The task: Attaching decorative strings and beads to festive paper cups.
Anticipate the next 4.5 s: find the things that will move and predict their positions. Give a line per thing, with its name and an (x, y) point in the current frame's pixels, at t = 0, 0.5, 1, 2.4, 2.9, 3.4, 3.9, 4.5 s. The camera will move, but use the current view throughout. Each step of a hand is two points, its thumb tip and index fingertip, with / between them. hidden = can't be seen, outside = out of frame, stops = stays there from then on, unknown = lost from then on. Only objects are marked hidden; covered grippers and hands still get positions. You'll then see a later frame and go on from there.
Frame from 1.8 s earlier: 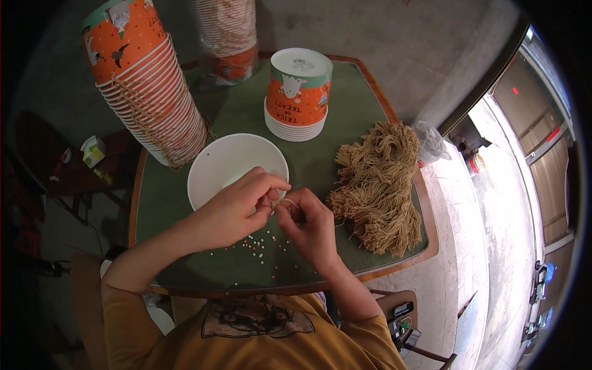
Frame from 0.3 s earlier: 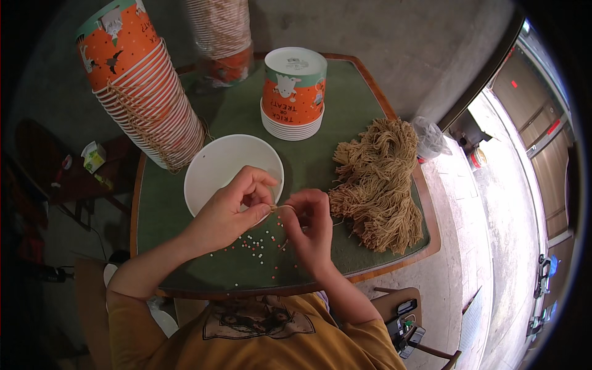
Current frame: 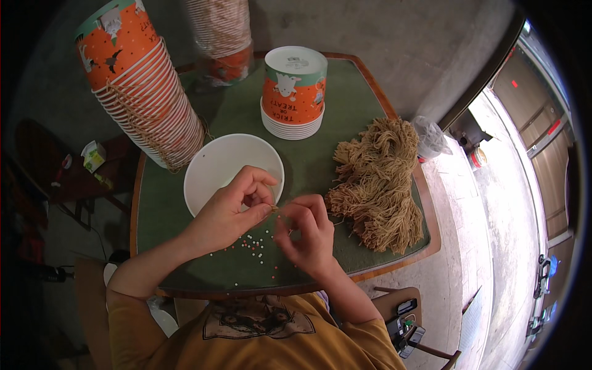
piece of jute twine: (278, 209) (277, 210) (276, 211) (268, 221) (265, 220) (252, 257) (248, 258) (235, 258)
left hand: (269, 208)/(272, 186) (269, 211)/(274, 187) (269, 211)/(274, 188) (261, 203)/(260, 207) (263, 211)/(264, 208) (236, 253)/(237, 244) (242, 231)/(251, 236) (231, 214)/(238, 214)
right hand: (279, 221)/(288, 214) (278, 215)/(284, 207) (277, 220)/(283, 210) (267, 226)/(272, 228) (260, 233)/(264, 237) (254, 267)/(249, 266) (251, 275)/(252, 272) (239, 277)/(241, 274)

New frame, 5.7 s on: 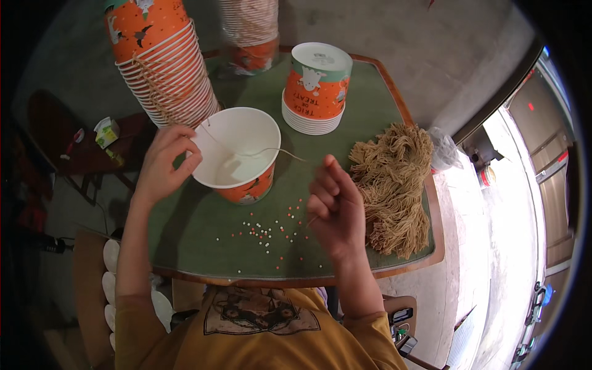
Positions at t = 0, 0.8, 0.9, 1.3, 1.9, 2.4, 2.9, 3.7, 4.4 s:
piece of jute twine: (270, 149) (273, 166) (272, 166) (262, 166) (256, 166) (220, 154) (267, 169) (270, 166) (278, 164)
left hand: (198, 159)/(190, 160) (272, 221)/(274, 215) (269, 220)/(270, 214) (245, 193)/(247, 178) (246, 191)/(248, 177) (255, 178)/(255, 177) (262, 168)/(262, 165) (269, 167)/(268, 170) (274, 174)/(273, 179)
right hand: (339, 163)/(328, 161) (281, 227)/(277, 209) (276, 225)/(276, 212) (272, 197)/(280, 196) (268, 190)/(277, 188) (265, 189)/(273, 185) (268, 177)/(272, 173) (279, 168)/(276, 158) (286, 180)/(289, 175)

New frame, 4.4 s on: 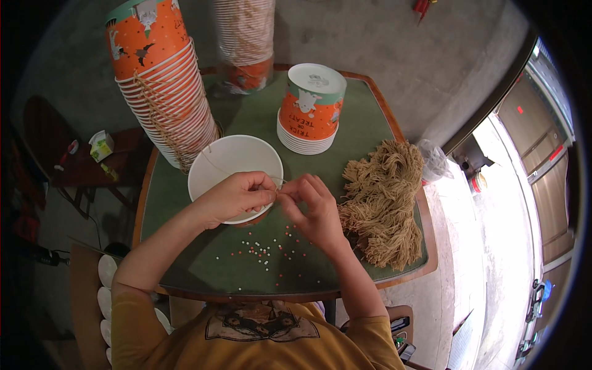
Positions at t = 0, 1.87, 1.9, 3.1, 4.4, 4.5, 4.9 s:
piece of jute twine: (277, 185) (273, 197) stops
left hand: (274, 195)/(272, 199) (268, 200)/(271, 193) (268, 201)/(271, 194) (263, 209)/(266, 201) (263, 203)/(261, 204) stops
right hand: (284, 201)/(287, 195) (277, 203)/(281, 197) (277, 203)/(281, 197) (275, 209)/(282, 206) stops

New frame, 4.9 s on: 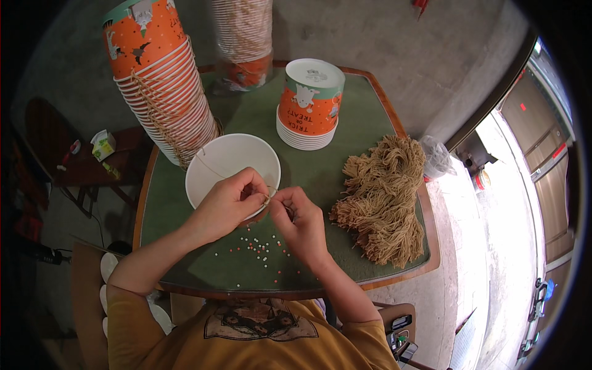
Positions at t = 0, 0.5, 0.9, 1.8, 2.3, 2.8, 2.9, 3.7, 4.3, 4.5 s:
left hand: (263, 196)/(260, 197) (257, 203)/(262, 194) (259, 201)/(262, 194) (260, 200)/(257, 194) (259, 198)/(259, 194) (261, 198)/(265, 185) (261, 198)/(265, 184) (264, 201)/(266, 183) (265, 203)/(271, 185) (266, 205)/(272, 187)

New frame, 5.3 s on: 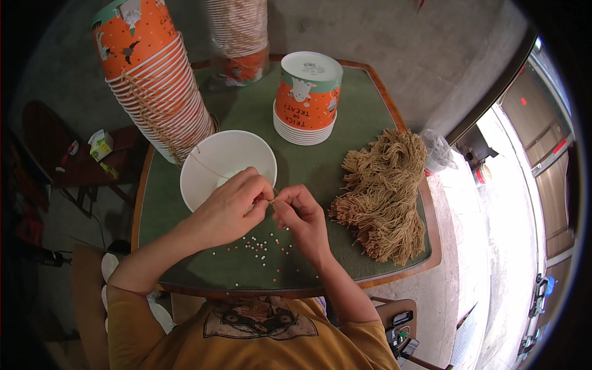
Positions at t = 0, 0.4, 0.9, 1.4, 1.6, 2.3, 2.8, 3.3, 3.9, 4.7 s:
piece of jute twine: (272, 199) (272, 200) (277, 200) (273, 201) (275, 202) (274, 201) (275, 207) (275, 207) (246, 191) (246, 191)
left hand: (263, 202)/(264, 197) (265, 204)/(265, 196) (269, 204)/(267, 199) (267, 207)/(268, 197) (267, 206)/(267, 198) (268, 205)/(266, 200) (260, 205)/(260, 200) (261, 209)/(262, 203) (81, 101)/(84, 80) (80, 142)/(77, 138)
right hand: (279, 202)/(279, 203) (283, 204)/(282, 205) (286, 204)/(283, 205) (280, 208)/(280, 205) (282, 207)/(282, 206) (275, 208)/(279, 208) (278, 220)/(283, 214) (283, 224)/(284, 221) (252, 251)/(246, 238) (183, 305)/(175, 300)

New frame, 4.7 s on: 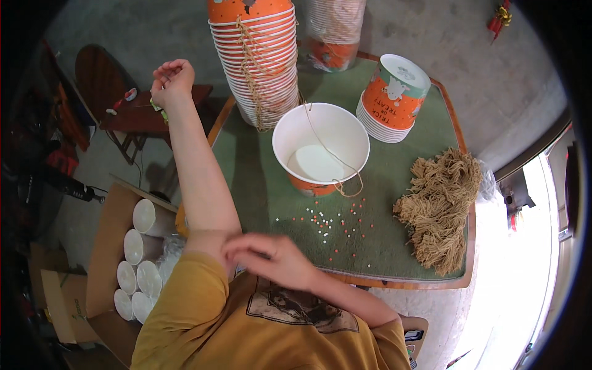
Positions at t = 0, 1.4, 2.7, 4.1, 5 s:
orange paper bucket with white inside: (320, 149) (320, 149) (327, 143) outside outside
piece of jute twine: (339, 160) (350, 176) (342, 170) outside outside
left hand: (155, 80)/(153, 74) (324, 208)/(328, 207) (305, 173)/(309, 177) unknown
right hand: (238, 262)/(229, 256) (333, 224)/(332, 216) (326, 237)/(318, 225) outside outside

